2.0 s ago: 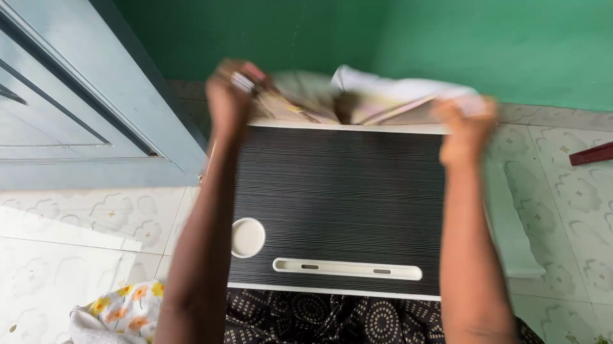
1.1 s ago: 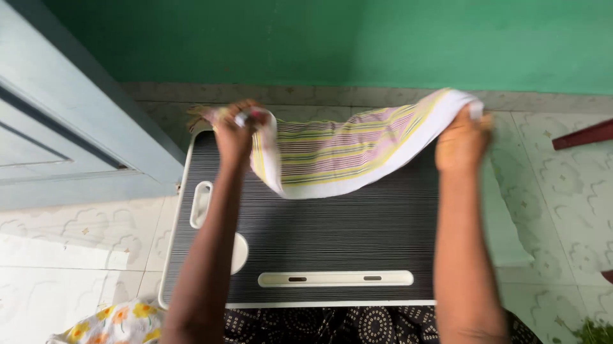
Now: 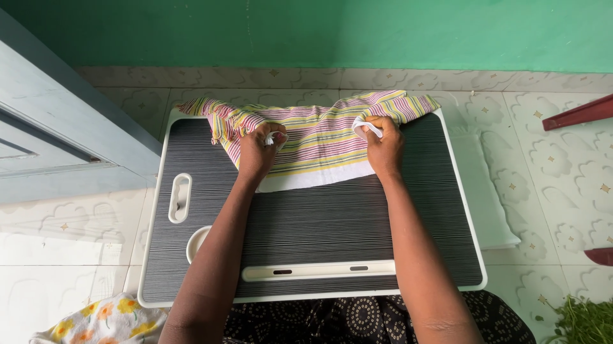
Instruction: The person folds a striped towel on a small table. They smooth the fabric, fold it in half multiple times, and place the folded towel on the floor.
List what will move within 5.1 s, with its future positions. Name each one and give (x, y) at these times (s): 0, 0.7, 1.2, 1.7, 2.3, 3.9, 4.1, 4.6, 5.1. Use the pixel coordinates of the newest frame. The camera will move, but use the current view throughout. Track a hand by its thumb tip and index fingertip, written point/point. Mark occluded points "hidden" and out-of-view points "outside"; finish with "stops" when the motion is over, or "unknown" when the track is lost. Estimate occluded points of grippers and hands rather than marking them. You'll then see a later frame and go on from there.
pink and yellow striped towel: (319, 141) (319, 142) (318, 143) (324, 134) (317, 131) (328, 47) (342, 141) (341, 173) (309, 199)
left hand: (284, 136)/(283, 132) (285, 136)/(285, 130) (282, 135)/(282, 130) (180, 134)/(171, 106) (212, 126)/(216, 108) unknown
right hand: (366, 128)/(369, 123) (372, 124)/(370, 120) (380, 121)/(377, 119) (504, 130)/(499, 123) (393, 134)/(393, 122) (476, 96)/(486, 91) (480, 165)/(489, 159) (528, 200)/(532, 198) (523, 251)/(540, 248)

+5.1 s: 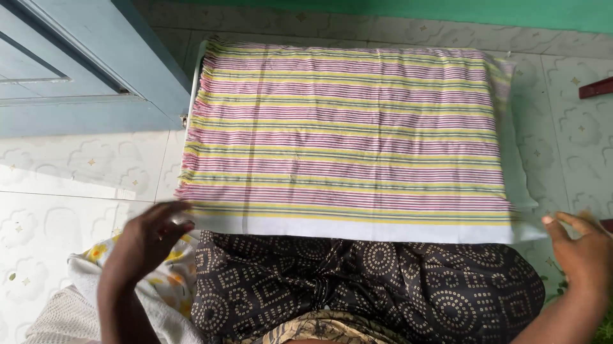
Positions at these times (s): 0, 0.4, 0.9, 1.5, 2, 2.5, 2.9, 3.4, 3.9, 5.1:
pink and yellow striped towel: (350, 143) (342, 142) (340, 141) (341, 144) (347, 150) (345, 163) (341, 161) (343, 162) (343, 167) (335, 166)
left hand: (190, 217)/(189, 199) (335, 124)/(325, 93) (252, 116)/(229, 93) (222, 156)/(209, 161) (182, 184)/(158, 174) (291, 100)/(281, 76) (317, 90)/(306, 64) (331, 132)/(316, 103) (336, 205)/(325, 169) (311, 96)/(290, 71)
right hand: (553, 209)/(570, 208) (344, 135)/(353, 108) (442, 126)/(468, 107) (400, 202)/(414, 161) (384, 256)/(378, 231) (363, 106)/(383, 81) (370, 95)/(388, 72) (358, 137)/(382, 110) (367, 216)/(392, 181) (478, 72)/(484, 61)

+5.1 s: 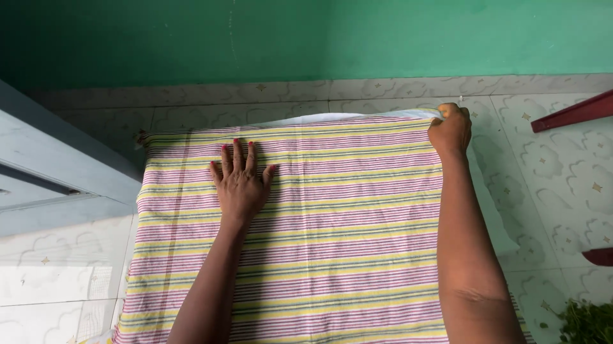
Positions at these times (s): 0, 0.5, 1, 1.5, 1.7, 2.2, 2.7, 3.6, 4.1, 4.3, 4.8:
pink and yellow striped towel: (306, 229) (300, 229) (298, 226) (298, 221) (298, 224) (299, 217) (301, 230) (315, 235) (316, 221) (315, 225) (321, 212)
left hand: (272, 165)/(249, 141) (271, 165)/(248, 141) (270, 166)/(248, 141) (271, 166)/(248, 141) (270, 166)/(248, 142) (271, 163)/(249, 140) (268, 165)/(246, 141) (299, 171)/(289, 146) (278, 215)/(257, 181) (249, 235)/(229, 200) (256, 151)/(237, 126)
right hand: (436, 119)/(440, 109) (430, 117)/(427, 109) (430, 120)/(426, 108) (445, 102)/(440, 97) (448, 100)/(442, 97) (450, 63)/(446, 55) (302, 178)/(300, 148) (303, 190)/(304, 158) (330, 208)/(340, 169) (376, 219)/(389, 183) (377, 150)/(387, 122)

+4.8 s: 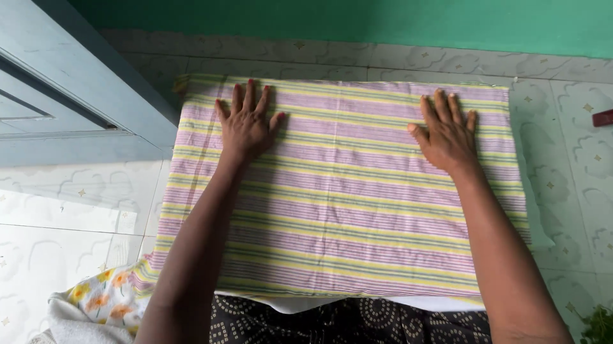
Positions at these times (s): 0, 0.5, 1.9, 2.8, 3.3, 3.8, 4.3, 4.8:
pink and yellow striped towel: (340, 186) (343, 185) (347, 158) (342, 146) (350, 144) (335, 146) (331, 149) (350, 170)
left hand: (284, 113)/(266, 85) (295, 120)/(274, 86) (304, 126)/(288, 98) (243, 184)/(220, 157) (149, 213)/(186, 217) (144, 190)/(160, 189) (128, 194)/(115, 185) (355, 250)/(357, 219)
right hand: (411, 125)/(425, 97) (411, 110)/(430, 85) (392, 121)/(411, 93) (468, 184)/(502, 163) (528, 217)/(501, 213) (523, 221)/(495, 214) (524, 228)/(533, 207) (462, 222)/(476, 201)

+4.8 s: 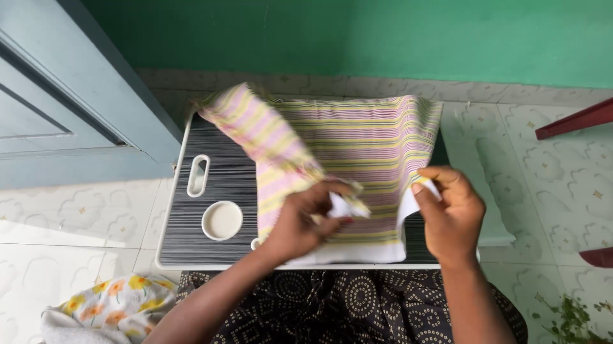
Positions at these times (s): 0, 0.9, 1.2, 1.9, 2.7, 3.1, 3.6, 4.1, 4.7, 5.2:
pink and yellow striped towel: (335, 167) (344, 160) (345, 158) (342, 157) (343, 154) (343, 155) (346, 158) (344, 160) (338, 173) (336, 88)
left hand: (339, 214)/(339, 188) (370, 188)/(370, 165) (371, 192)/(374, 165) (377, 190)/(373, 163) (371, 190)/(376, 165) (366, 189)/(380, 169) (368, 189)/(375, 173) (356, 176)/(357, 166) (367, 139)/(374, 128) outside
right hand: (419, 186)/(427, 168) (381, 188)/(392, 171) (382, 189)/(390, 169) (378, 191)/(390, 169) (381, 194)/(393, 172) (380, 191)/(394, 169) (379, 186)/(396, 163) (370, 191)/(370, 179) (340, 241)/(334, 226) (397, 141)/(407, 133)

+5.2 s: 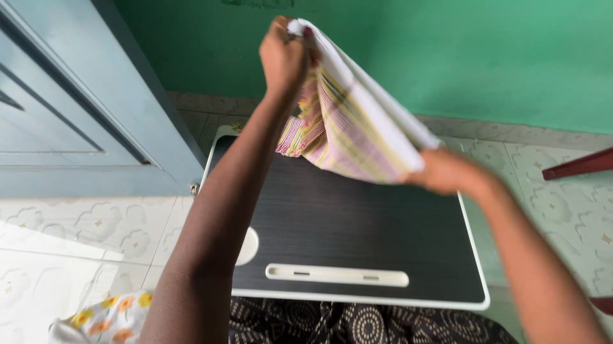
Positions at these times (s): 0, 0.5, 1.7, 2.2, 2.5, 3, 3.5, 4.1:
pink and yellow striped towel: (350, 119) (328, 61) (366, 128) (346, 238) (334, 223) (337, 221) (338, 225) (335, 235)
left hand: (302, 34)/(304, 23) outside (259, 97)/(257, 97) (203, 311)/(220, 267) (284, 272)/(283, 230) (319, 207)/(310, 182) (320, 238)/(310, 206) (298, 262)/(290, 236)
right hand: (408, 174)/(418, 166) (470, 66)/(476, 57) (535, 86)/(523, 83) (502, 340)/(501, 315) (408, 295)/(401, 275) (354, 210)/(366, 185) (360, 236)/(371, 207) (369, 269)/(379, 241)

